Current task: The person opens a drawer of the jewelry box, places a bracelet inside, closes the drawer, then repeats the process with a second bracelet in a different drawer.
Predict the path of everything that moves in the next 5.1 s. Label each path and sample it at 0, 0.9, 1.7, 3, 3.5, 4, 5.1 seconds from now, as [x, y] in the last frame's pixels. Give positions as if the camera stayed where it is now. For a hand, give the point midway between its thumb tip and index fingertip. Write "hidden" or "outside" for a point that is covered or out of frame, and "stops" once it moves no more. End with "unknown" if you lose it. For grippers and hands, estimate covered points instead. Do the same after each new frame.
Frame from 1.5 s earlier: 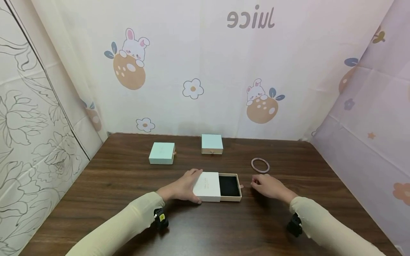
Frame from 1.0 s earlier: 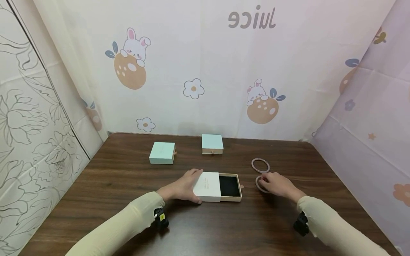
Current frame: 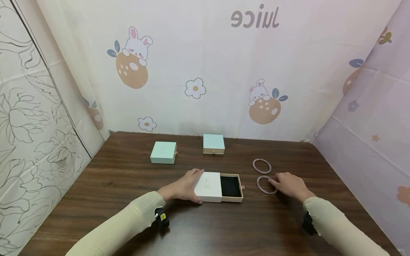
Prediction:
pale pink bangle bracelet: [267, 185] [270, 184] [270, 185] [265, 184] [263, 183] [259, 183] [249, 181]
right hand: [281, 185] [285, 186] [284, 186] [280, 185] [277, 184] [273, 183] [263, 180]

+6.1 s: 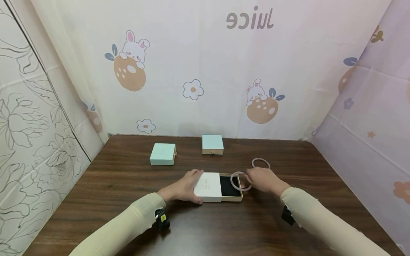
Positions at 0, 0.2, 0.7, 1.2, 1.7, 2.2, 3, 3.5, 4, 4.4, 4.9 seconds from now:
pale pink bangle bracelet: [241, 181] [240, 182] [237, 182] [234, 183] [231, 184] [231, 184] stops
right hand: [255, 179] [254, 179] [251, 179] [249, 180] [247, 180] [245, 180] [242, 180] [241, 181] [246, 180] [250, 182] [248, 189]

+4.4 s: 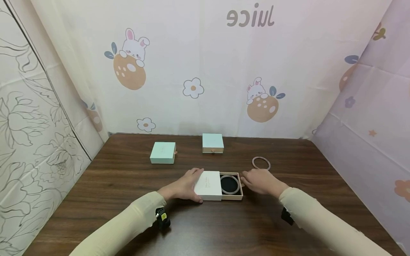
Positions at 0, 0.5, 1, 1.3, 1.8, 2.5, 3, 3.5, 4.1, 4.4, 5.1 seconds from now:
right hand: [250, 181] [248, 188] [247, 188] [247, 188] [242, 188] [239, 188] [238, 188] [236, 188] [233, 188] [231, 188] [227, 188]

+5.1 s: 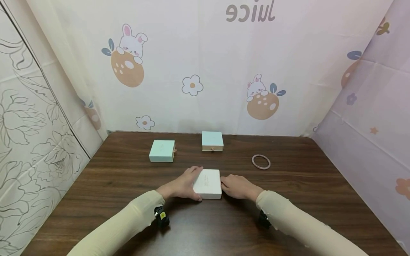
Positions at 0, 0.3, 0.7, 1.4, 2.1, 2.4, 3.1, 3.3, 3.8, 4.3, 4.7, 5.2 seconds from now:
white jewelry box with sliding drawer: [208, 183] [208, 183] [208, 183] [208, 183] [207, 183] [207, 183] [206, 183] [207, 181] [213, 175] [224, 168] [233, 156] [241, 141]
left hand: [209, 183] [209, 183] [209, 183] [209, 182] [201, 186] [204, 192] [205, 188] [205, 185] [207, 176] [217, 165] [225, 146] [235, 140]
right hand: [226, 186] [226, 186] [224, 185] [226, 185] [228, 173] [223, 173] [225, 178] [227, 179] [234, 180] [242, 177] [251, 165] [257, 151]

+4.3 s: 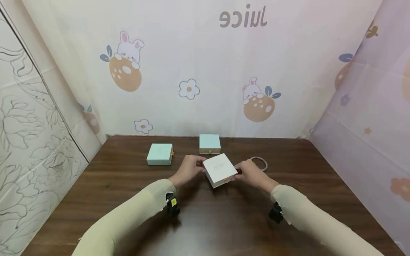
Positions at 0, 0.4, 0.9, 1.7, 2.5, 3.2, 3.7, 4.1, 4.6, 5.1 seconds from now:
white jewelry box with sliding drawer: [220, 170] [229, 157] [237, 143] [236, 139] [235, 143] [232, 143] stops
left hand: [214, 167] [221, 148] [231, 142] [234, 137] [233, 144] [204, 135] [160, 147] [150, 154] [155, 154] [158, 153]
right hand: [238, 179] [247, 167] [253, 153] [250, 149] [250, 152] [255, 148] [226, 151] [201, 157] [184, 160] [174, 160]

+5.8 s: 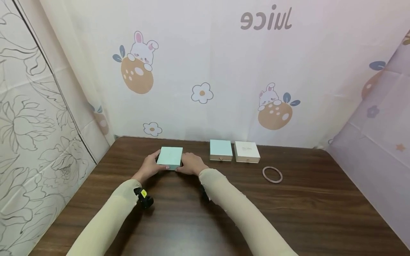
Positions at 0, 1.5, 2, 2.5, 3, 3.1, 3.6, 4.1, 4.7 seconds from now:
mint green jewelry box: [170, 158] [198, 176] [205, 189] [207, 190] stops
left hand: [170, 158] [194, 178] [200, 190] [203, 191] [204, 187] [205, 184] [213, 188] stops
right hand: [184, 167] [215, 186] [222, 199] [224, 200] [228, 196] stops

